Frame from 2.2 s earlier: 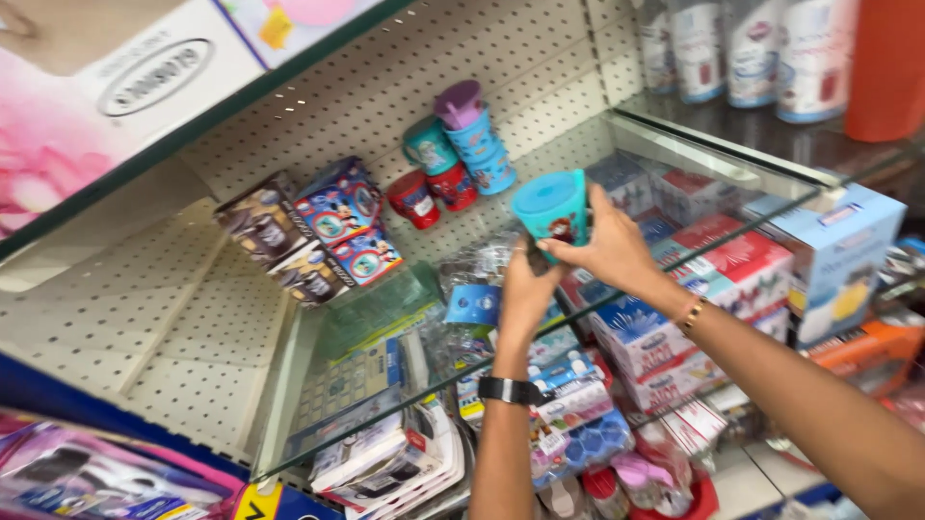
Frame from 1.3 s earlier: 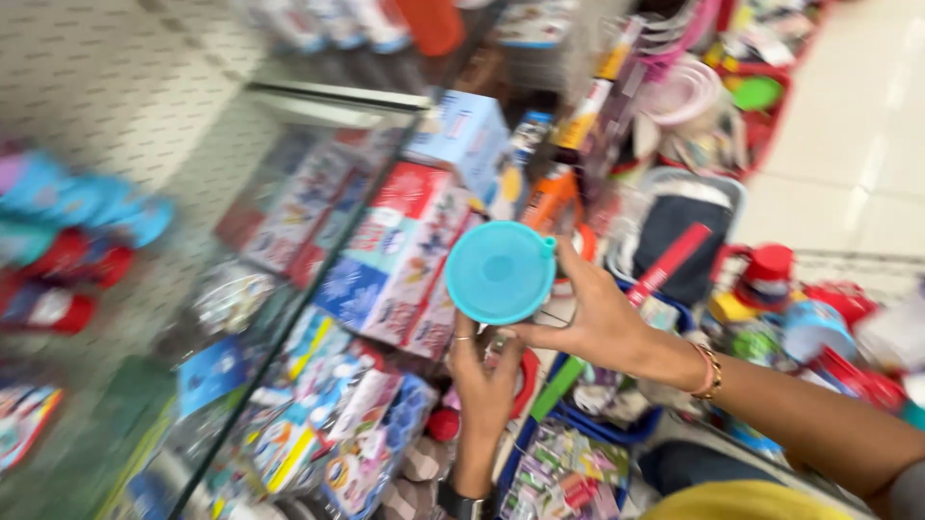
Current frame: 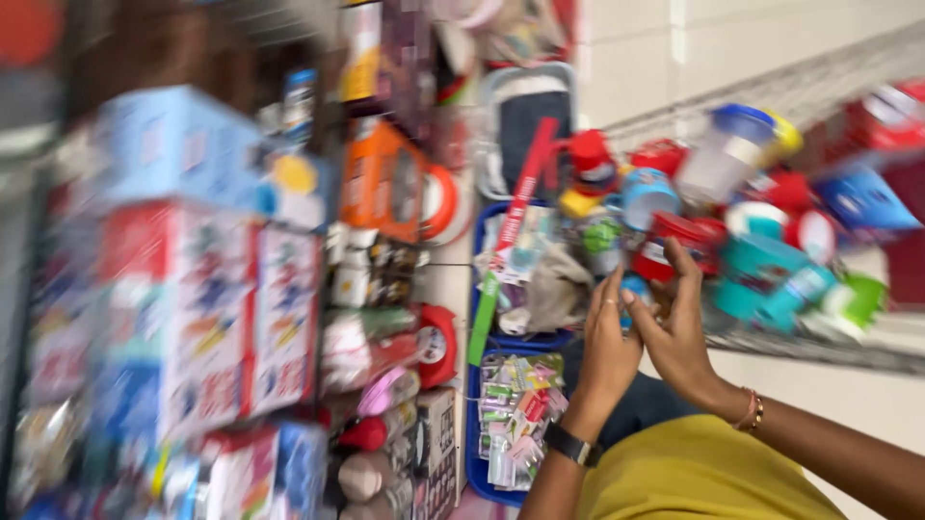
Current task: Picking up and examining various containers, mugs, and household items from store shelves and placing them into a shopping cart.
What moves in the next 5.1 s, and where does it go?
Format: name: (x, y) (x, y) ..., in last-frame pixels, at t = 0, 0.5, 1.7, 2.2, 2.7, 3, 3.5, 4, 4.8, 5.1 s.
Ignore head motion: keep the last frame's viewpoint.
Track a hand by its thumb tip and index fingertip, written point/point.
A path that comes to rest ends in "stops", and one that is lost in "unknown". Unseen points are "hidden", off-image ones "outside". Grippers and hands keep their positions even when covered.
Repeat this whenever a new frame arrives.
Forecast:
left hand: (646, 310)/(618, 263) (344, 502)/outside outside outside outside outside outside outside outside outside
right hand: (629, 297)/(673, 244) (321, 503)/(266, 434) outside outside outside outside outside outside outside outside

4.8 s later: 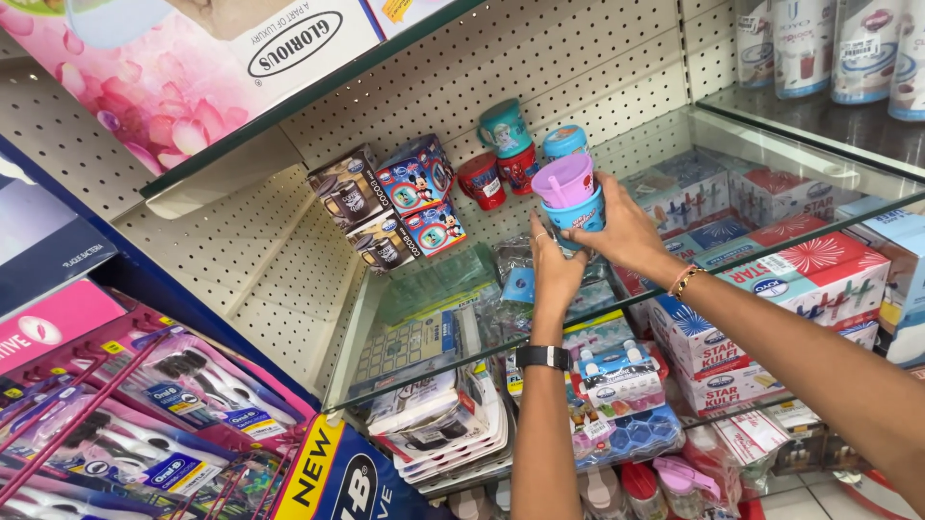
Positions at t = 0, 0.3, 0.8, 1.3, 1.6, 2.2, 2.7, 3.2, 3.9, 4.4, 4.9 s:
purple lidded tumbler: (564, 181) (561, 185) (557, 170) (607, 213) (631, 242) (650, 239) outside outside hidden hidden hidden
blue cartoon mug with white interior: (577, 218) (574, 222) (585, 218) (585, 218) (585, 218) (585, 218) (585, 218) (585, 218) (585, 218) (585, 218) (544, 249)
left hand: (587, 250)/(529, 212) (569, 252)/(531, 201) (572, 244)/(521, 186) (621, 261)/(551, 222) (636, 283)/(569, 238) (648, 291)/(577, 247) (894, 517)/(853, 429) outside outside (791, 471)/(719, 383) (555, 271)/(489, 232)
right hand: (568, 236)/(599, 171) (562, 225)/(594, 166) (548, 203)/(580, 148) (589, 247)/(619, 184) (611, 269)/(644, 211) (617, 289)/(665, 211) (908, 506)/outside outside outside (780, 429)/(829, 364) (545, 270)/(580, 196)

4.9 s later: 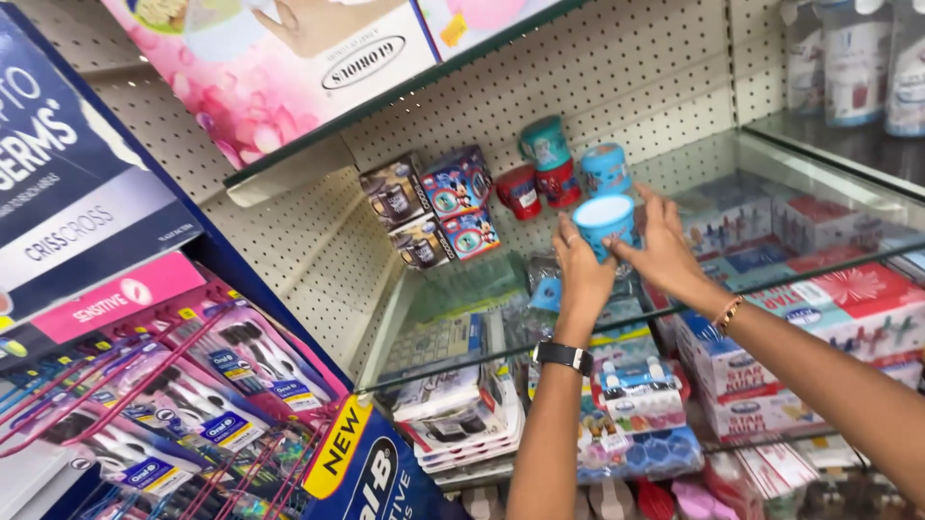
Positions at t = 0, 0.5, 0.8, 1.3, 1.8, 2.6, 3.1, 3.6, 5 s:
blue cartoon mug with white interior: (607, 227) (601, 225) (603, 223) (605, 222) (782, 262) outside hidden hidden hidden
left hand: (615, 247)/(557, 213) (617, 259)/(561, 213) (618, 262)/(563, 212) (613, 258)/(565, 214) (761, 332)/(706, 257) outside unknown
right hand: (607, 245)/(641, 182) (598, 257)/(614, 209) (602, 252)/(616, 209) (605, 254)/(619, 210) (753, 326)/(791, 268) outside unknown

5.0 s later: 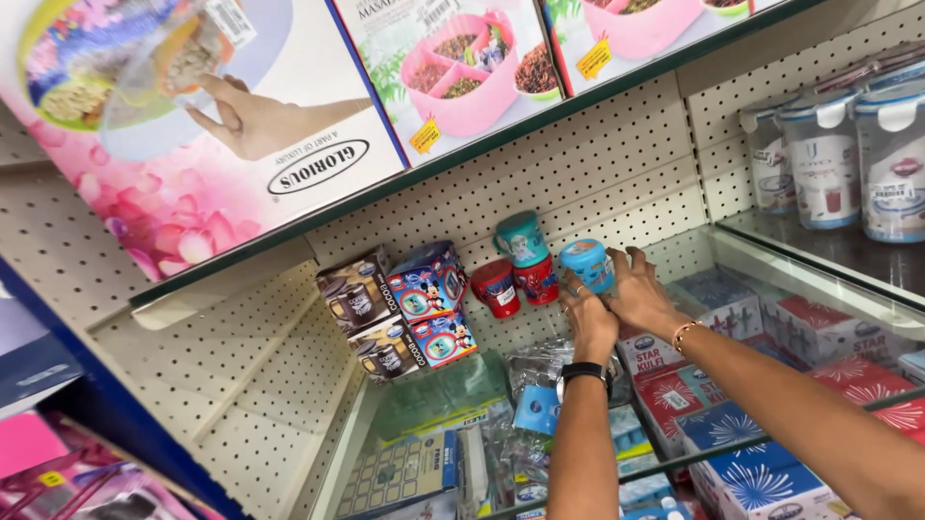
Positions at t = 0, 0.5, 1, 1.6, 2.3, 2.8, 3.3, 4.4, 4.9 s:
blue cartoon mug with price sticker: (587, 266) (583, 258) (587, 268) (628, 313) (657, 367) (806, 461) outside hidden hidden
left hand: (603, 302)/(562, 270) (622, 303)/(565, 263) (614, 297)/(558, 261) (639, 342)/(613, 291) (685, 419)/(607, 338) outside/(758, 442) outside unknown
right hand: (606, 299)/(617, 248) (571, 269)/(585, 238) (574, 271)/(592, 252) (628, 332)/(638, 296) (658, 414)/(673, 338) outside/(859, 448) outside unknown

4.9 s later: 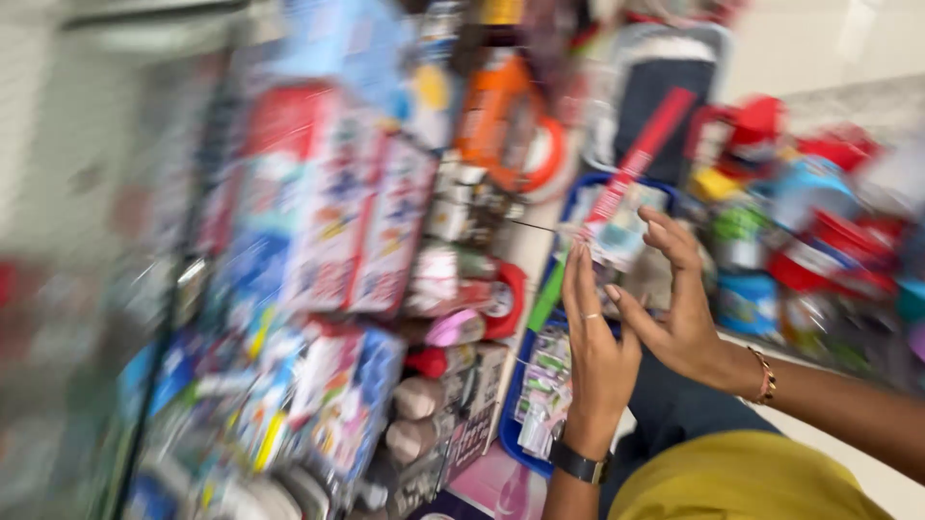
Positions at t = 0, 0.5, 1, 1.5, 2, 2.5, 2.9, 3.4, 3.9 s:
left hand: (627, 293)/(581, 245) (225, 475)/(85, 512) outside outside outside outside outside outside outside
right hand: (615, 288)/(650, 228) (202, 467)/(87, 439) outside outside outside outside outside outside outside

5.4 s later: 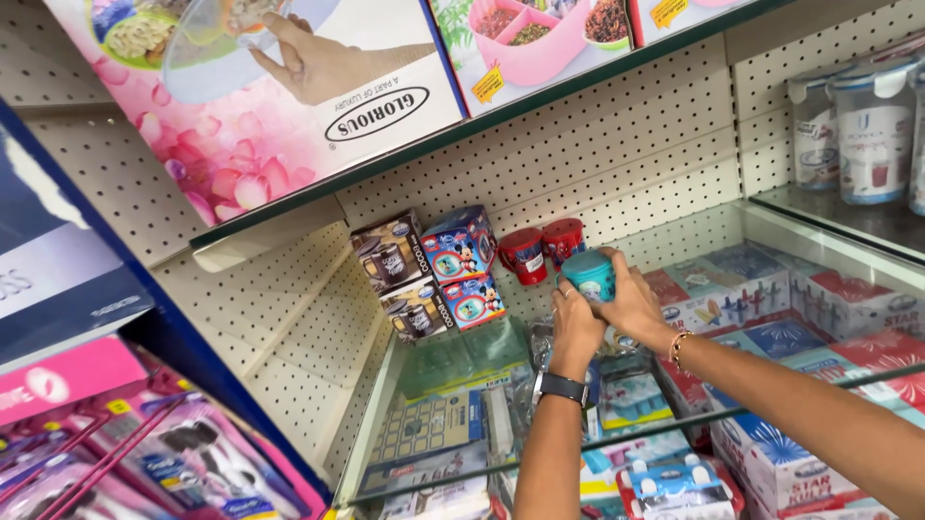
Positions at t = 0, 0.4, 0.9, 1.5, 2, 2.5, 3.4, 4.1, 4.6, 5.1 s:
teal cartoon mug with lid: (590, 276) (593, 295) (633, 363) (649, 380) (868, 476) outside hidden hidden hidden hidden
left hand: (605, 315)/(561, 275) (620, 343)/(560, 293) (660, 425)/(589, 355) (675, 445)/(603, 374) outside/(793, 470) outside outside (727, 440)/(603, 381) (670, 424)/(580, 369) (661, 401)/(577, 350)
right hand: (587, 304)/(603, 248) (596, 331)/(612, 267) (625, 408)/(656, 311) (647, 429)/(687, 329) outside unknown

